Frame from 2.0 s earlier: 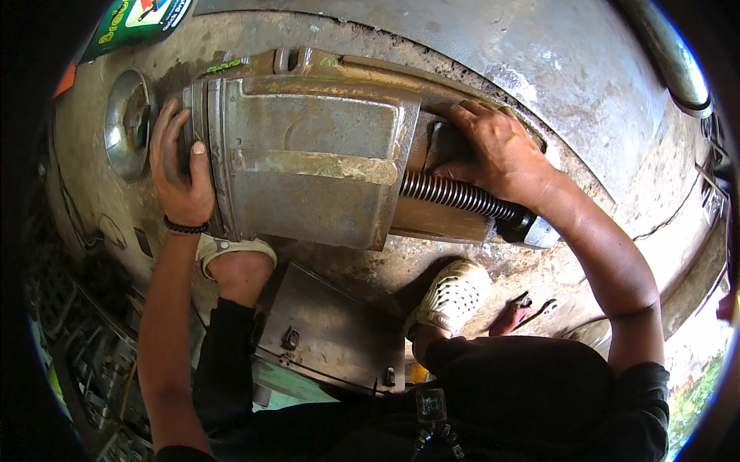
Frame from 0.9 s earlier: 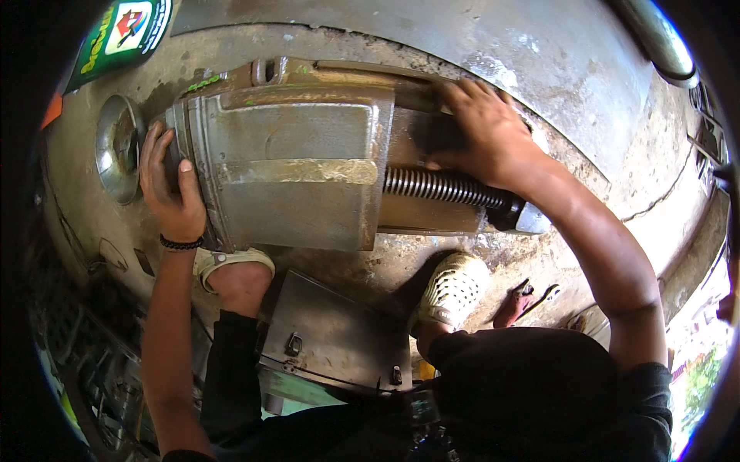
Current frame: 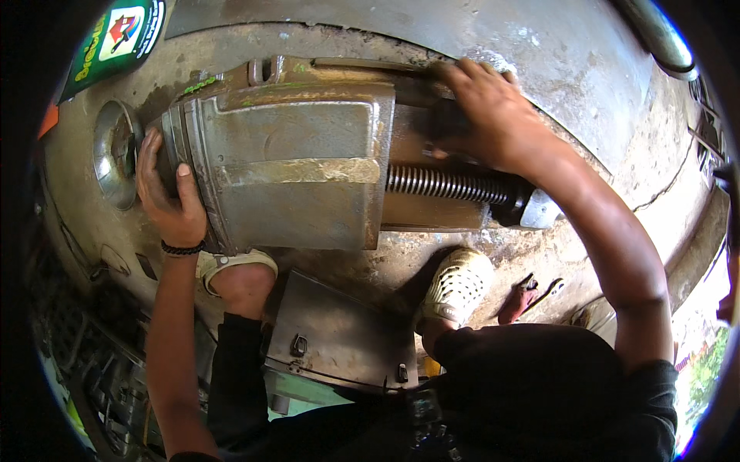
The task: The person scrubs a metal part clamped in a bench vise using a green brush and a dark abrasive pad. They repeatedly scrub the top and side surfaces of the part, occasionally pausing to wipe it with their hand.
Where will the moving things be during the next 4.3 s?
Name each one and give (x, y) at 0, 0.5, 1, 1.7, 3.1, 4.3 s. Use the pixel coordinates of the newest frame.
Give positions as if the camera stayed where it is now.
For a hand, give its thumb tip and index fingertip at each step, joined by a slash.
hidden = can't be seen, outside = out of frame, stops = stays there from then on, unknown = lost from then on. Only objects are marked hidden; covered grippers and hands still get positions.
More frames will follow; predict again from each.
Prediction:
dark abrasive pad: (450, 124) (447, 113) (408, 110) (434, 112) (448, 127) (492, 135)
right hand: (431, 148)/(428, 66) (432, 141)/(430, 60) (418, 139)/(417, 56) (433, 137)/(428, 54) (427, 160)/(422, 60) (475, 154)/(455, 56)

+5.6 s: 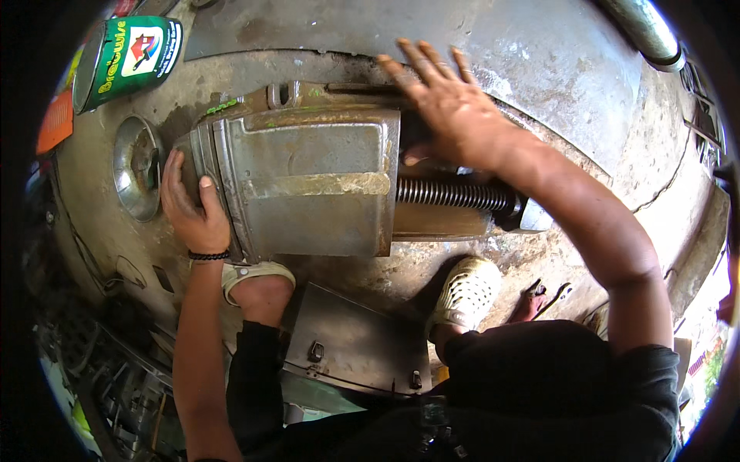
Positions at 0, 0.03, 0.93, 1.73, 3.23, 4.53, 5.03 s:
dark abrasive pad: (417, 129) (429, 123) (439, 115) (450, 115) (441, 116) (509, 130) (519, 126)
right hand: (417, 153)/(389, 45) (432, 153)/(411, 49) (445, 131)/(431, 35) (438, 132)/(427, 38) (443, 128)/(425, 37) (488, 136)/(462, 54) (512, 140)/(504, 81)

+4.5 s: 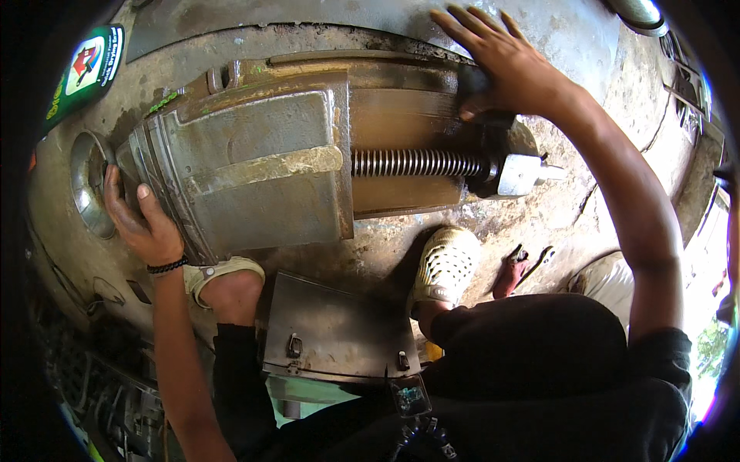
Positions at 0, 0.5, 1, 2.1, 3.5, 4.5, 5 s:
dark abrasive pad: (479, 92) (489, 88) (508, 80) (456, 88) (455, 97) (401, 91) (443, 99)
right hand: (455, 101)/(421, 14) (482, 104)/(470, 41) (482, 96)/(482, 57) (444, 97)/(450, 63) (425, 110)/(426, 58) (396, 109)/(391, 56) (412, 117)/(409, 57)

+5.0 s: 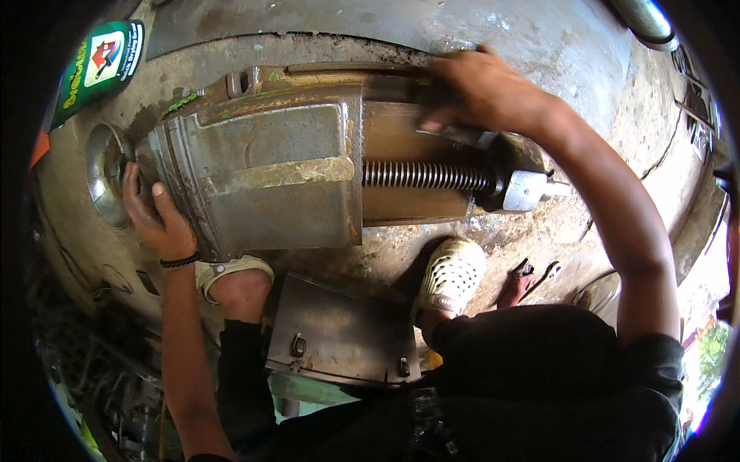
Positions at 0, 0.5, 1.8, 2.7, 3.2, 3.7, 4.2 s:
dark abrasive pad: (454, 113) (496, 117) (543, 66) (553, 99) (424, 103) (452, 120) (451, 118)
left hand: (156, 180)/(133, 163) (155, 183)/(134, 164) (126, 157)/(110, 137) (583, 131)/(546, 85) (448, 113)/(444, 79) (443, 134)/(492, 81) (447, 148)/(476, 78)
right hand: (424, 130)/(423, 70) (457, 124)/(460, 70) (563, 48)/(563, 58) (548, 133)/(544, 130) (547, 130)/(555, 128) (542, 126)/(545, 126) (554, 113)/(549, 126)

